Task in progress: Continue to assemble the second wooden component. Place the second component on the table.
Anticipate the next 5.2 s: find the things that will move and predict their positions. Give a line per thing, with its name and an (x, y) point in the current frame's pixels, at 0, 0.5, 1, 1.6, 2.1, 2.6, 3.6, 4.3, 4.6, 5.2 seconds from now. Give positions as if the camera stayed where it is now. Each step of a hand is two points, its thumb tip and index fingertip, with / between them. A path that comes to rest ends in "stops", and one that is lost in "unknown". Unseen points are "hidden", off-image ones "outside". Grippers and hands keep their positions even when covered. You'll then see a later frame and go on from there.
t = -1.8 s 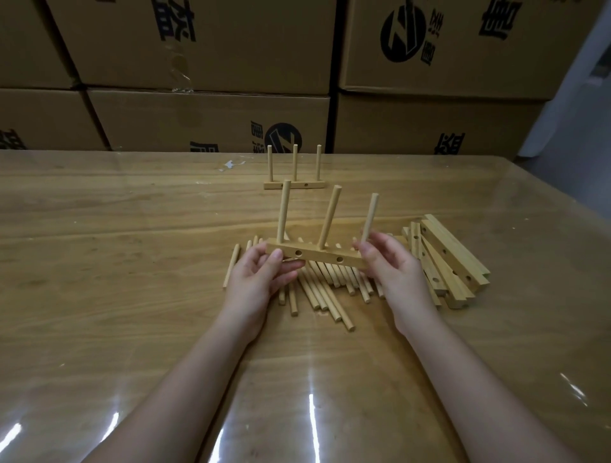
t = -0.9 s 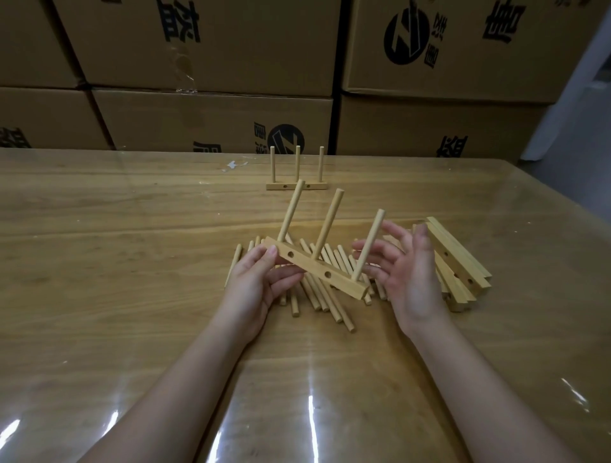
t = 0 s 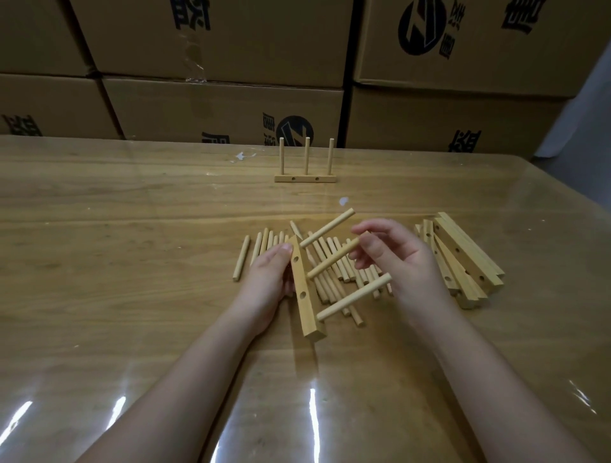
wooden bar with three pegs: (308, 281) (272, 278) (267, 280) (273, 270) (290, 245) (310, 199) (307, 184) stops
left hand: (291, 245)/(309, 255) (267, 229)/(295, 245) (261, 231)/(289, 247) (245, 233)/(270, 240) (245, 230)/(257, 228) (269, 233)/(263, 223) (281, 246)/(279, 227) stops
right hand: (361, 239)/(349, 231) (270, 218)/(272, 242) (263, 218)/(266, 240) (321, 272)/(305, 272) (322, 263)/(328, 253) (345, 211)/(343, 202) (331, 190)/(335, 182) (332, 173)/(333, 170) (331, 180)/(336, 174) (332, 186)/(334, 180)

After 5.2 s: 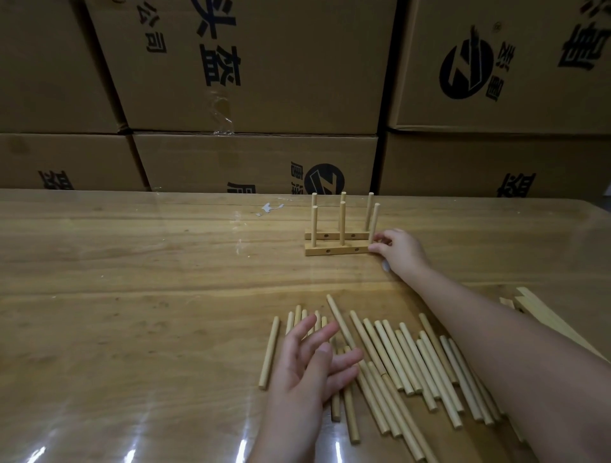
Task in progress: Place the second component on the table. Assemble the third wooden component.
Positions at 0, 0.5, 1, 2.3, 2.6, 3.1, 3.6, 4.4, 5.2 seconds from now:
wooden bar with holes: hidden hidden hidden hidden hidden (524, 341) (417, 340) (362, 366) (427, 377)
left hand: (323, 342)/(319, 312) (324, 343)/(318, 313) (323, 342)/(318, 313) (324, 342)/(319, 313) (323, 342)/(320, 315) (331, 340)/(335, 323) (345, 346)/(353, 333) (368, 365)/(374, 335) (382, 386)/(392, 376)
right hand: (370, 244)/(372, 236) (369, 242)/(371, 235) (340, 195)/(334, 182) (346, 210)/(338, 204) (391, 202)/(379, 195) (500, 344)/(517, 322) (420, 377)/(425, 330) (397, 403)/(381, 366) (464, 351)/(466, 325)

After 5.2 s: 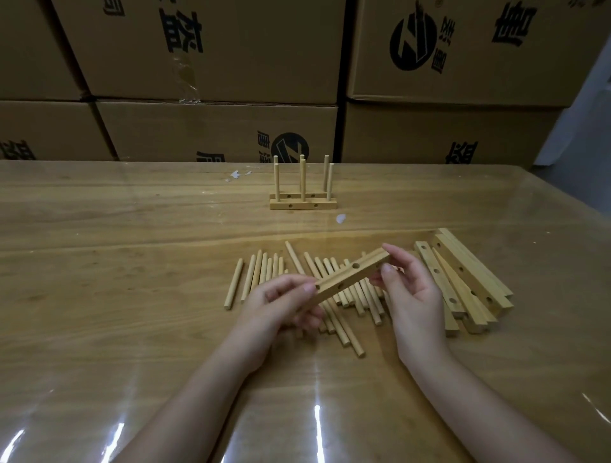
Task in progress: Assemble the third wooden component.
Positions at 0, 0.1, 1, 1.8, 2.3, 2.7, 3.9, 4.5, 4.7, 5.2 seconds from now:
wooden bar with holes: (346, 277) (345, 277) (279, 254) (309, 269) (325, 271) (326, 273) (325, 279) stops
wooden dowel: (349, 333) (349, 333) (338, 313) (373, 275) (379, 273) (378, 275) stops
left hand: (313, 284)/(325, 285) (317, 293)/(325, 284) (285, 266)/(297, 260) (298, 274)/(315, 263) (311, 285)/(328, 265) (316, 290)/(330, 266) (318, 299)/(330, 268) stops
right hand: (383, 267)/(382, 245) (376, 269)/(377, 243) (326, 316)/(324, 277) (364, 275)/(358, 260) (369, 270)/(367, 264) (367, 272)/(366, 269) (365, 278)/(365, 273) (368, 275)/(365, 273) (369, 275)/(363, 272) (370, 273)/(362, 261)

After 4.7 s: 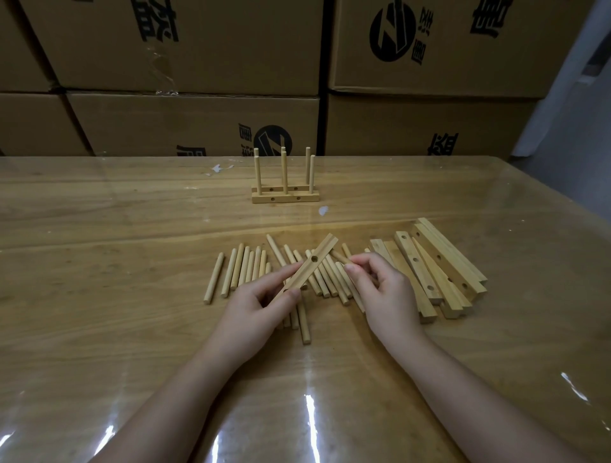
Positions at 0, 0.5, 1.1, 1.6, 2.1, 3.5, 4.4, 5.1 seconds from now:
left hand: (298, 288)/(308, 260) (296, 288)/(308, 261) (300, 280)/(302, 250) (306, 293)/(310, 249) (309, 298)/(315, 252) (311, 304)/(318, 257) (292, 280)/(299, 259) (302, 290)/(305, 252)
right hand: (348, 265)/(343, 262) (350, 263)/(342, 252) (343, 261)/(337, 253) (346, 262)/(342, 271) (345, 263)/(342, 285) (348, 256)/(338, 282) (345, 272)/(345, 265) (348, 264)/(348, 288)

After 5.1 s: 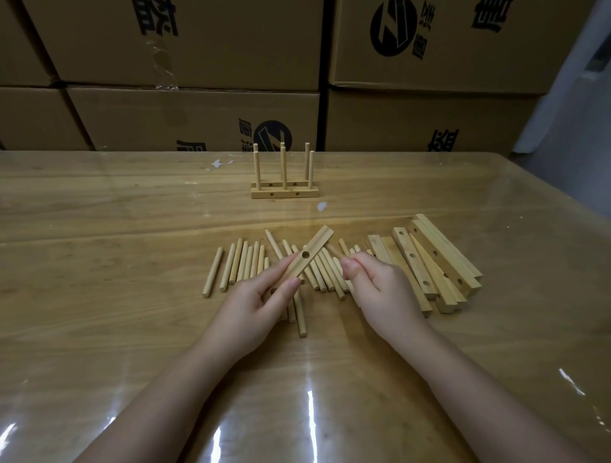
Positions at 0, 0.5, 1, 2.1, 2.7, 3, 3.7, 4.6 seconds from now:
wooden bar with holes: (297, 265) (274, 244) (269, 253) (277, 265) (284, 271) stops
wooden dowel: (348, 263) (333, 231) (311, 211) (324, 216) (334, 230) (332, 229) (335, 237) (336, 237)
wooden dowel: hidden (347, 282) (343, 279) (316, 276) (322, 276) (323, 275) (326, 279) (327, 280)
left hand: (298, 284)/(302, 247) (265, 260)/(278, 253) (268, 250)/(279, 263) (271, 257)/(289, 275) (281, 266)/(291, 285) (283, 270)/(300, 275) (286, 270)/(295, 262) (287, 274)/(296, 255)
right hand: (345, 259)/(344, 282) (361, 256)/(359, 244) (336, 282)/(339, 262) (314, 277)/(305, 269) (319, 279)/(313, 269) (322, 277)/(317, 271) (324, 281)/(318, 274) (321, 276)/(310, 267)

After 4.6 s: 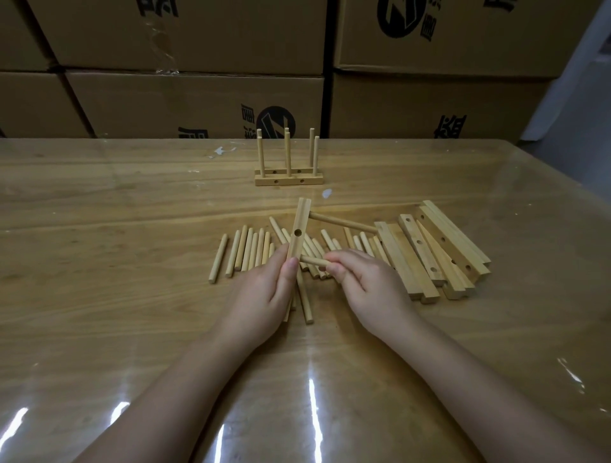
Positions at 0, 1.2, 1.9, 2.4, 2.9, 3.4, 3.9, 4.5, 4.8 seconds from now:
wooden bar with holes: (294, 257) (285, 251) (282, 251) (287, 254) (290, 260) (292, 262) (279, 248) (243, 229) (260, 234)
wooden dowel: (344, 222) (336, 215) (334, 215) (342, 223) (344, 229) (346, 230) (327, 203) (235, 166) (252, 170)
wooden dowel: (334, 265) (324, 257) (324, 257) (326, 261) (332, 267) (335, 270) (318, 247) (268, 193) (287, 201)
wooden dowel: (305, 299) (305, 299) (305, 299) (305, 299) (305, 299) (305, 299) (305, 299) (303, 291) (331, 277)
left hand: (294, 259)/(302, 241) (274, 243)/(289, 277) (278, 246)/(296, 265) (278, 241)/(291, 277) (285, 249)/(300, 272) (291, 253)/(302, 255) (268, 237)/(289, 260) (252, 228)/(257, 225) (267, 238)/(267, 226)
right hand: (328, 262)/(317, 253) (346, 249)/(341, 279) (345, 244)/(345, 283) (375, 223)/(371, 219) (370, 233)/(363, 234) (376, 233)/(367, 234) (377, 229)/(373, 205) (292, 319)/(283, 281) (335, 277)/(326, 252)

